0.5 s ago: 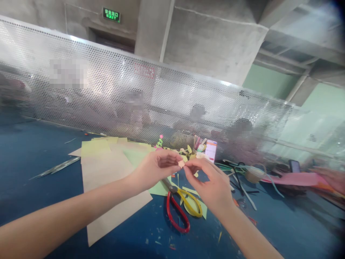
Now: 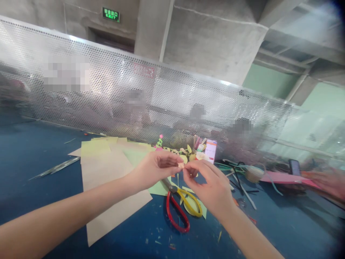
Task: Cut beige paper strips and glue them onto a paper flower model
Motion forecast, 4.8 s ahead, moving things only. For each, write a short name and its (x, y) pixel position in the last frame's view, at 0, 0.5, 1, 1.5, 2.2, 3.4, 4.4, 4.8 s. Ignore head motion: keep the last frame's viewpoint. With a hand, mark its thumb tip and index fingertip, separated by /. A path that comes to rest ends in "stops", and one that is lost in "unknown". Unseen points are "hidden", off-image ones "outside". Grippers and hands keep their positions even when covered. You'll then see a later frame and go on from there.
left hand: (181, 169)/(184, 163) (183, 170)/(185, 163) (183, 168)/(185, 161) (184, 171)/(186, 164) (182, 166)/(181, 155) (182, 170)/(187, 162) stops

